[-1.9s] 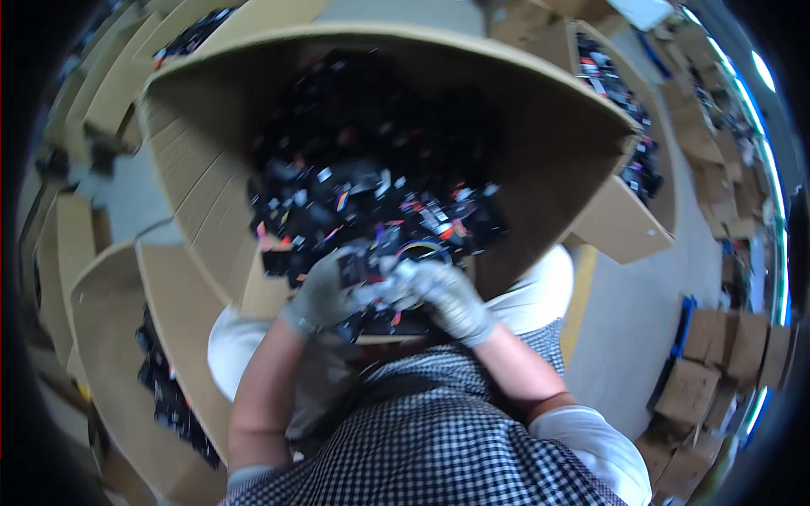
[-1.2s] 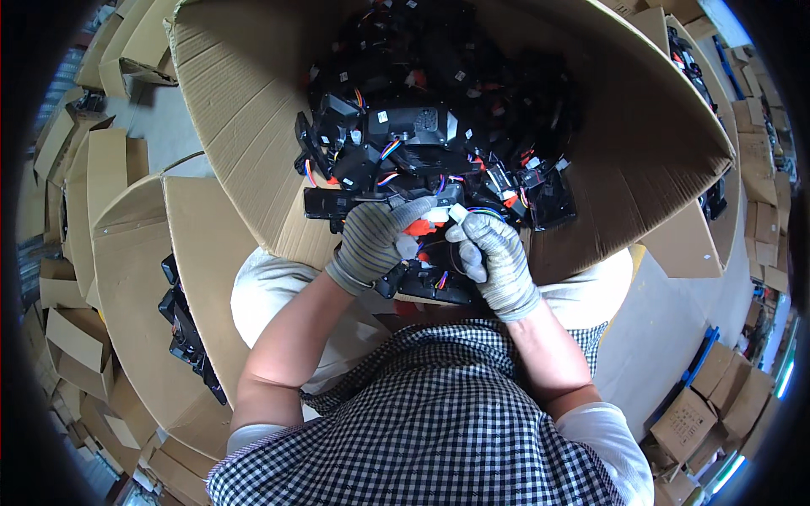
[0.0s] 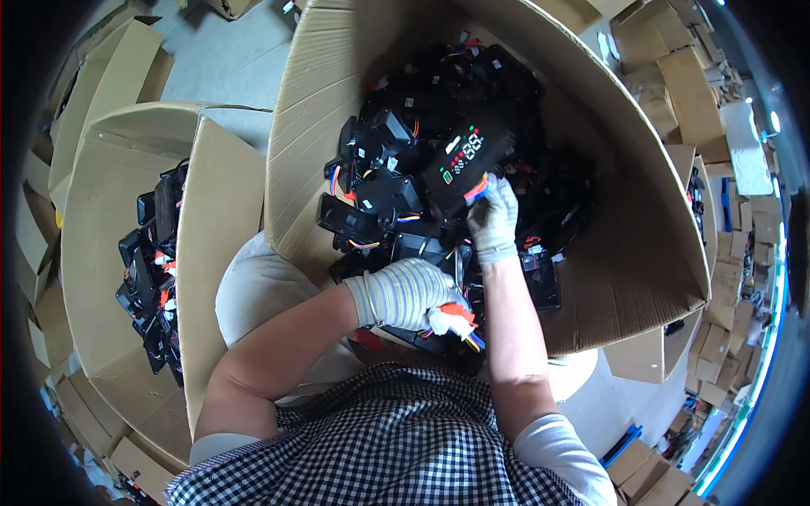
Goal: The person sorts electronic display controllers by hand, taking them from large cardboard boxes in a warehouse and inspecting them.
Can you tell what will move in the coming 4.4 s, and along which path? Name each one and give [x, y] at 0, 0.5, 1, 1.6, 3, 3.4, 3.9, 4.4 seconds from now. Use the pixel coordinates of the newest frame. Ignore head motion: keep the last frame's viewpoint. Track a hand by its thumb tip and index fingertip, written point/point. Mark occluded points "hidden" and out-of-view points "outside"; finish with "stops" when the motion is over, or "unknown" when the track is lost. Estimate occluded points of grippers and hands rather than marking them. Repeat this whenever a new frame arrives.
bunch of black display controllers with red and white plugs: [437, 253] [427, 237] [413, 205] [415, 205] [432, 243] [427, 243] [424, 200] [411, 183]
multicolored test cable with white connector: [475, 339] [476, 302] [499, 234] [483, 210] [483, 294] [476, 291] [483, 204] [514, 157]
left hand: [442, 329]/[453, 305] [450, 286]/[444, 268] [453, 245]/[438, 229] [442, 228]/[463, 189] [449, 291]/[451, 276] [444, 304]/[442, 280] [452, 252]/[443, 234] [430, 214]/[435, 196]
right hand: [481, 179]/[476, 174] [498, 281]/[471, 276] [494, 129]/[489, 129] [482, 188]/[471, 196] [501, 299]/[490, 282] [486, 287]/[473, 280] [473, 126]/[469, 126] [508, 157]/[501, 151]

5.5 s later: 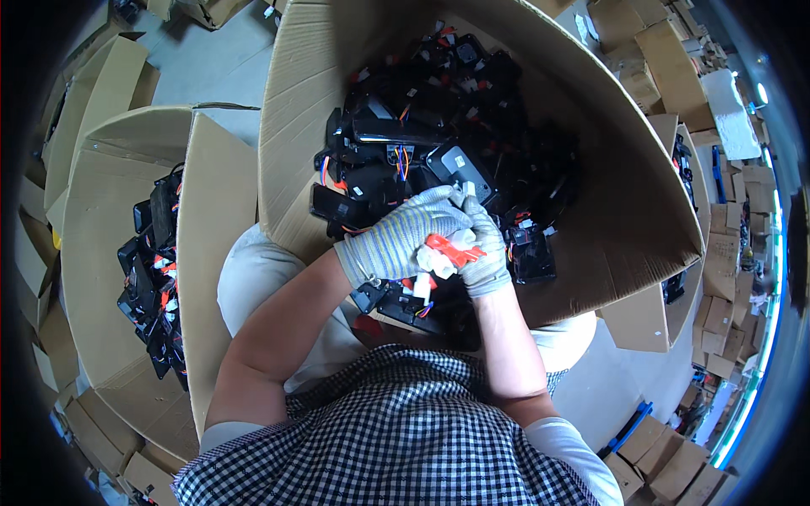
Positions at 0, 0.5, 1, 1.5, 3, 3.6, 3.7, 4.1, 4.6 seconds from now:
bunch of black display controllers with red and white plugs: [424, 209] [426, 228] [426, 212] [428, 213] [404, 183] [332, 164] [340, 155] [355, 154] [392, 188]
multicolored test cable with white connector: [470, 196] [495, 189] [491, 247] [469, 245] [442, 206] [485, 185] [482, 191] [453, 167] [450, 258]
left hand: [455, 258]/[474, 230] [448, 287]/[474, 248] [442, 246]/[448, 222] [430, 251]/[440, 222] [420, 229]/[418, 210] [292, 148]/[326, 171] [316, 150]/[349, 165] [365, 181]/[379, 169] [423, 210]/[426, 219]
right hand: [470, 199]/[454, 192] [501, 191]/[483, 182] [502, 250]/[479, 264] [469, 243]/[463, 270] [458, 194]/[438, 190] [495, 124]/[492, 118] [468, 120]/[468, 115] [448, 166]/[445, 178] [403, 281]/[406, 279]

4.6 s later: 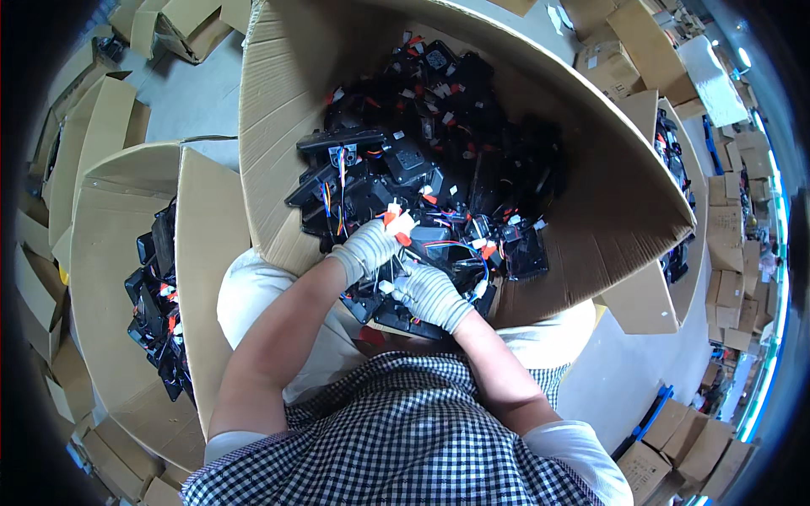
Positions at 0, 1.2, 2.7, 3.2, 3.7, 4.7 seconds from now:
bunch of black display controllers with red and white plugs: [373, 202] [382, 229] [401, 233] [391, 219] [380, 206] [388, 218]
multicolored test cable with white connector: [437, 263] [437, 265] [476, 266] [476, 240] [455, 215] [449, 243]
left hand: [405, 220]/[410, 228] [396, 267]/[398, 261] [410, 277]/[410, 275] [394, 246]/[400, 241] [405, 229]/[406, 215] [387, 221]/[412, 223]
right hand: [392, 290]/[396, 289] [435, 268]/[428, 291] [489, 267]/[482, 267] [506, 199]/[494, 192] [456, 219]/[443, 206] [461, 242]/[443, 262]

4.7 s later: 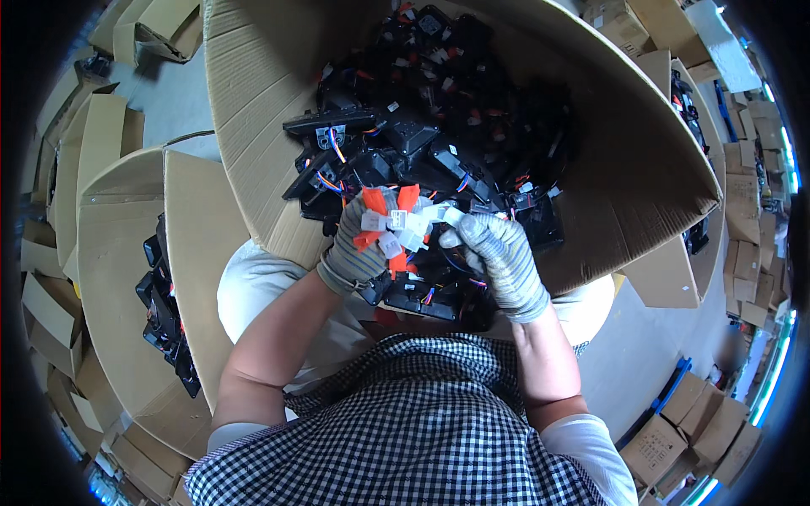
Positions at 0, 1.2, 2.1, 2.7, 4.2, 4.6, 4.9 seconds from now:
bunch of black display controllers with red and white plugs: [386, 196] [409, 216] [381, 200] [428, 205] [208, 263] [133, 330] [159, 304]
multicolored test cable with white connector: [453, 220] [454, 232] [469, 237] [486, 271] [591, 283] [561, 253] [521, 247]
left hand: [385, 200]/[414, 199] [420, 265]/[431, 243] [399, 243]/[408, 232] [441, 229]/[458, 214] [43, 270]/[43, 235] unknown
right hand: [466, 218]/[448, 241] [497, 147]/[496, 137] [419, 275]/[425, 229] [432, 330]/[422, 310] [644, 309]/[635, 285] [611, 287]/[600, 262] [546, 277]/[545, 266]

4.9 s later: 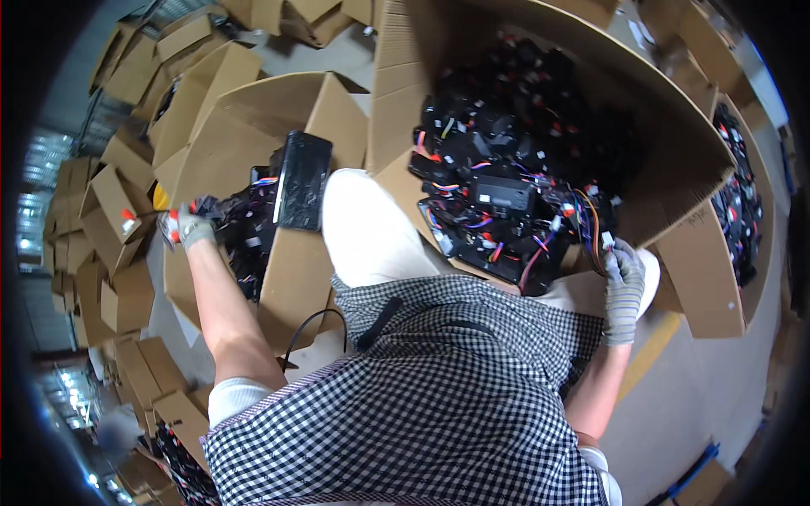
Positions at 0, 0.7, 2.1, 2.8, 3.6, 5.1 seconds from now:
large cardboard box of controllers: [532, 139] [532, 139] [532, 139] [530, 147] [580, 78] [580, 78]
bunch of black display controllers with red and white plugs: [266, 202] [300, 185] [265, 208] stops
multicolored test cable with white connector: [592, 221] [607, 224] [575, 214] [656, 386] [714, 174] [725, 438]
black display controller with cable: hidden hidden [552, 286] [552, 286] [552, 286] [663, 132]
left hand: [184, 205]/[189, 203] [319, 185]/[288, 166] [513, 187]/[516, 179] [443, 230]/[445, 236] [531, 149]/[539, 146] [658, 119]/[647, 145]
right hand: [610, 253]/[611, 246] [627, 243]/[615, 229] [579, 202]/[587, 212] unknown

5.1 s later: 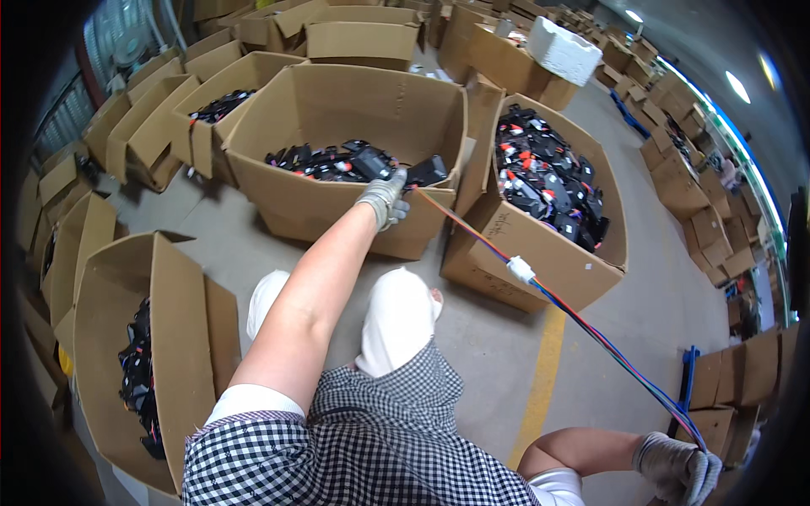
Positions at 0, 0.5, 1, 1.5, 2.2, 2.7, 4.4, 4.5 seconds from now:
multicolored test cable with white connector: [614, 350] [596, 278] [548, 343] [471, 304] [452, 396] [424, 420] [410, 387] [412, 381]
black display controller with cable: [425, 172] [427, 157] [361, 313] [279, 503] [327, 306] [329, 301] hidden hidden
left hand: [406, 167]/[405, 193] [426, 99]/[424, 109] outside unknown
right hand: [705, 491]/[696, 499] [685, 386]/[667, 390] [669, 351]/[669, 339] [595, 293]/[590, 279] [462, 427]/[445, 430] [434, 427]/[417, 448] [414, 407]/[407, 416] [417, 404]/[409, 414]

